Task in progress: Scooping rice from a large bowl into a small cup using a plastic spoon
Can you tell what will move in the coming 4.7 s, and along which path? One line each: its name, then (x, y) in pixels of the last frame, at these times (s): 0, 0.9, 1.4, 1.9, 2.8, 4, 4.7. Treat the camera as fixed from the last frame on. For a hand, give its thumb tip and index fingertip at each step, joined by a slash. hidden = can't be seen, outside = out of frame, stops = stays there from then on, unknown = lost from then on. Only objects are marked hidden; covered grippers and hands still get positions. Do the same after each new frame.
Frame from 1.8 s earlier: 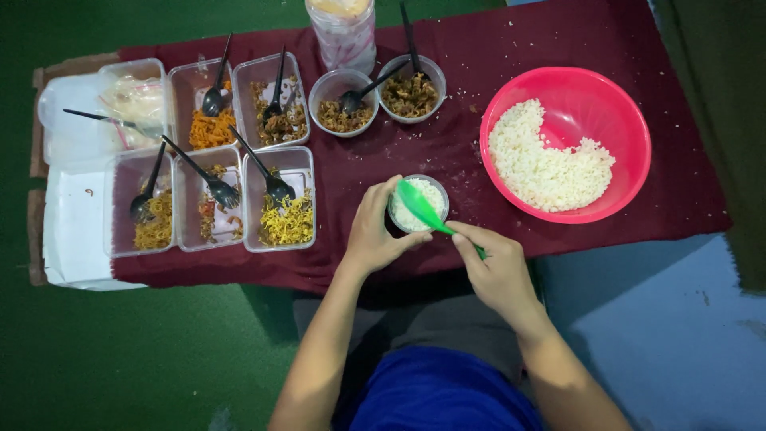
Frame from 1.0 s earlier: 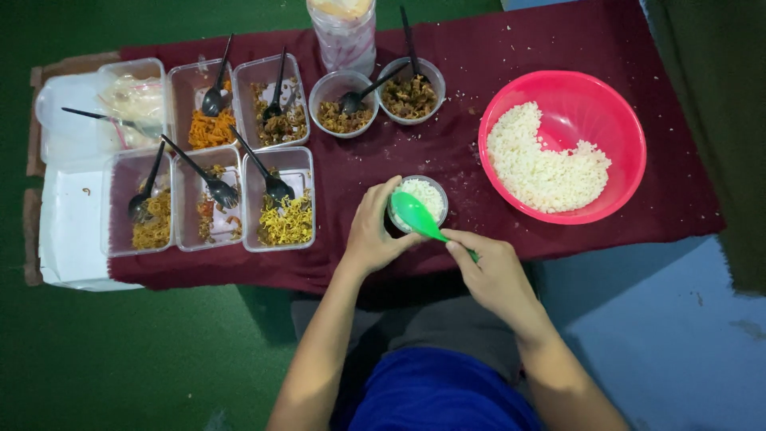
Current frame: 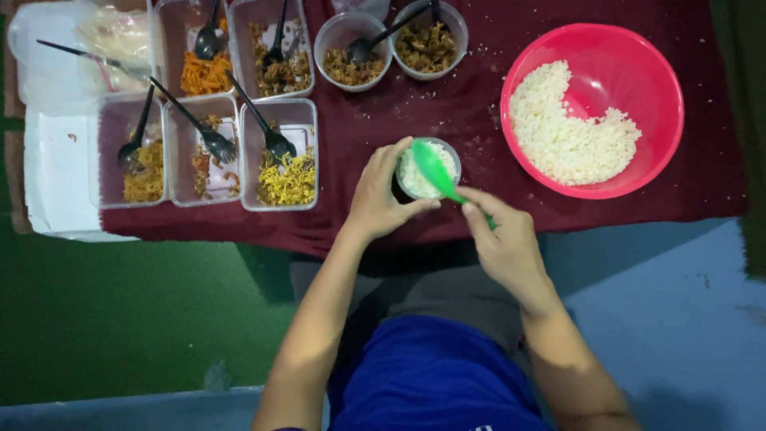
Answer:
right hand: (469, 208)/(455, 192) (472, 205)/(459, 196) (471, 215)/(452, 200) (472, 208)/(455, 191) (478, 212)/(461, 200) (475, 214)/(459, 202) (472, 218)/(457, 208)

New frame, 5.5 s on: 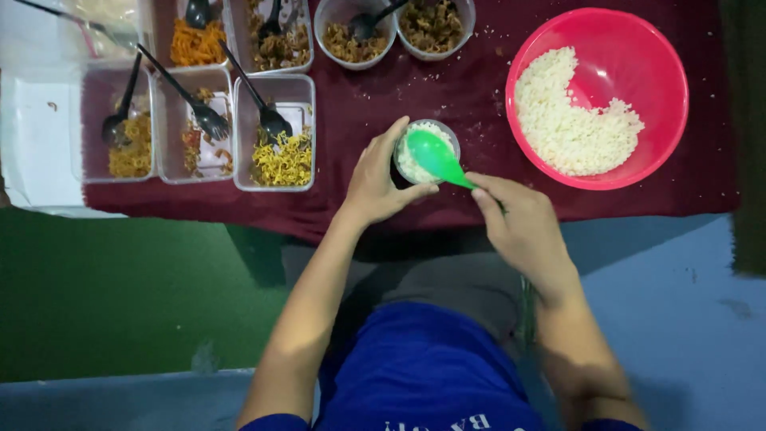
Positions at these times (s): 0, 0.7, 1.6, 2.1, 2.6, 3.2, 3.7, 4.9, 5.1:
green plastic rice spoon: (445, 166) (648, 114) (610, 130) (492, 139) (453, 155) (445, 173) (436, 175) stops
right hand: (474, 191)/(462, 180) (667, 149)/(671, 138) (635, 150)/(622, 153) (516, 176)/(515, 146) (474, 197)/(471, 172) (472, 206)/(466, 179) (463, 208)/(455, 183) (470, 185)/(466, 183) (468, 188)/(465, 183)

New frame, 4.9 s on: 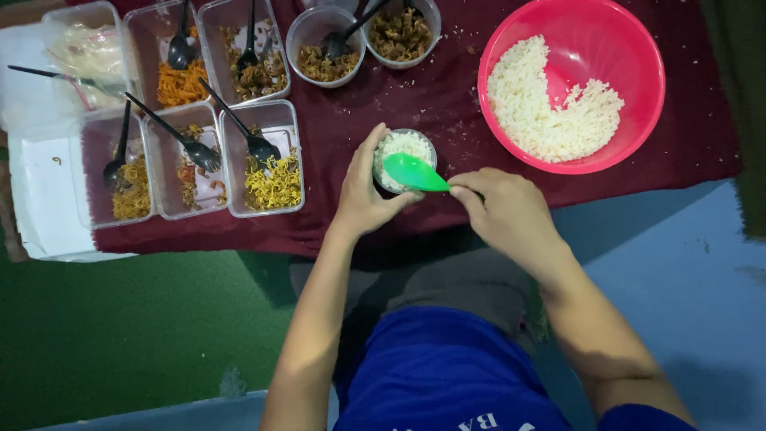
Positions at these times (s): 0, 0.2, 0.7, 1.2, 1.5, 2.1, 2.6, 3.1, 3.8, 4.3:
green plastic rice spoon: (425, 177) (425, 180) (426, 170) (424, 162) (423, 167) (426, 180) (426, 172) (417, 188) (429, 170) (428, 170)
right hand: (456, 185)/(452, 183) (454, 188)/(451, 183) (454, 185)/(450, 178) (454, 187)/(443, 177) (452, 189)/(441, 181) (458, 197)/(446, 186) (456, 199)/(446, 185) (454, 205)/(438, 195) (465, 189)/(449, 180) (463, 188)/(446, 178)

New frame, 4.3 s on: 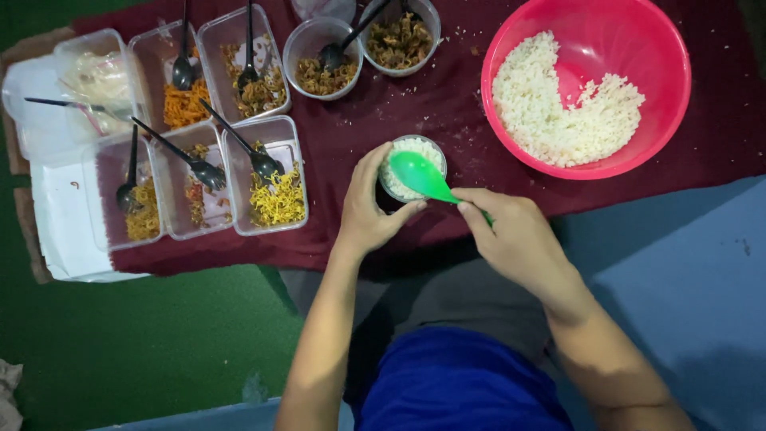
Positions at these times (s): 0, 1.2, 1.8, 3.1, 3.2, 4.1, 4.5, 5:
green plastic rice spoon: (430, 182) (432, 174) (426, 182) (416, 178) (422, 181) (601, 114) (588, 129) (591, 135)
right hand: (467, 200)/(450, 189) (466, 183)/(449, 178) (460, 194)/(446, 189) (455, 183)/(447, 174) (463, 196)/(451, 180) (622, 142)/(631, 129) (616, 162)/(623, 150) (623, 156)/(616, 146)

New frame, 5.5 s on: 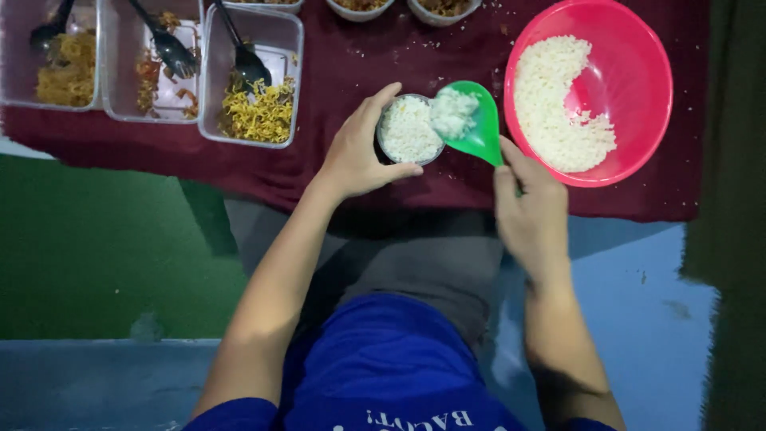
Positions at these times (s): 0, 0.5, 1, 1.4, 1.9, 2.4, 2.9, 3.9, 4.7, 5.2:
green plastic rice spoon: (479, 132) (443, 131) (444, 141) (458, 131) (454, 141) (451, 142) (458, 142) (450, 85) (449, 131) (451, 138)
left hand: (421, 178)/(398, 83) (420, 178)/(397, 82) (422, 171)/(404, 87) (422, 172)/(398, 90) (420, 173)/(403, 89) (364, 124)/(355, 90) (372, 114)/(373, 110) (434, 173)/(384, 114) (383, 181)/(361, 126) (381, 168)/(375, 134)
right hand: (505, 166)/(496, 138) (461, 177)/(460, 148) (470, 179)/(468, 146) (488, 159)/(483, 148) (482, 156)/(480, 151) (483, 156)/(477, 150) (484, 164)/(480, 158) (488, 93)/(479, 101) (492, 135)/(477, 133) (490, 156)/(471, 151)

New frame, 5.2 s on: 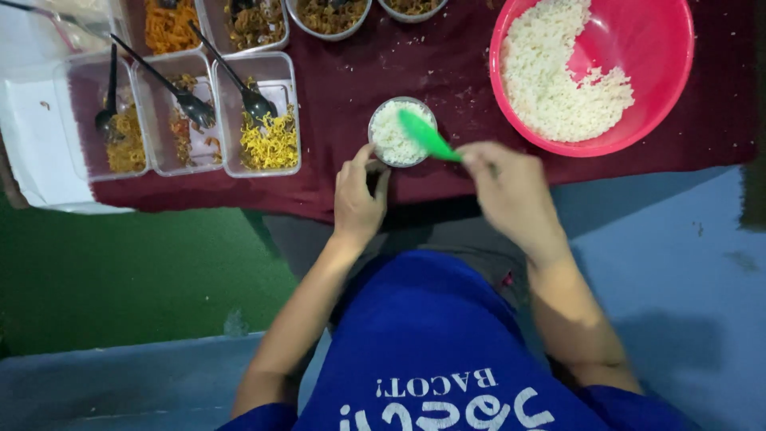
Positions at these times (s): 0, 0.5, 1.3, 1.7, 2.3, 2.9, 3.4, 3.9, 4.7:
green plastic rice spoon: (434, 141) (449, 120) (422, 133) (419, 139) (423, 129) (429, 112) (423, 112) (419, 135) (414, 124)
left hand: (386, 171)/(372, 143) (379, 154)/(371, 132) (419, 171)/(364, 102) (415, 173)/(368, 103) (417, 179)/(380, 108) (411, 169)/(376, 105) (410, 171)/(372, 117) (410, 170)/(368, 119) (406, 171)/(369, 99)
right hand: (473, 151)/(457, 149) (490, 141)/(472, 133) (454, 140)/(447, 140) (453, 144)/(444, 145) (456, 133)/(447, 135) (459, 120)/(453, 120) (456, 121)/(453, 123) (442, 155)/(449, 159) (448, 134)/(440, 135)

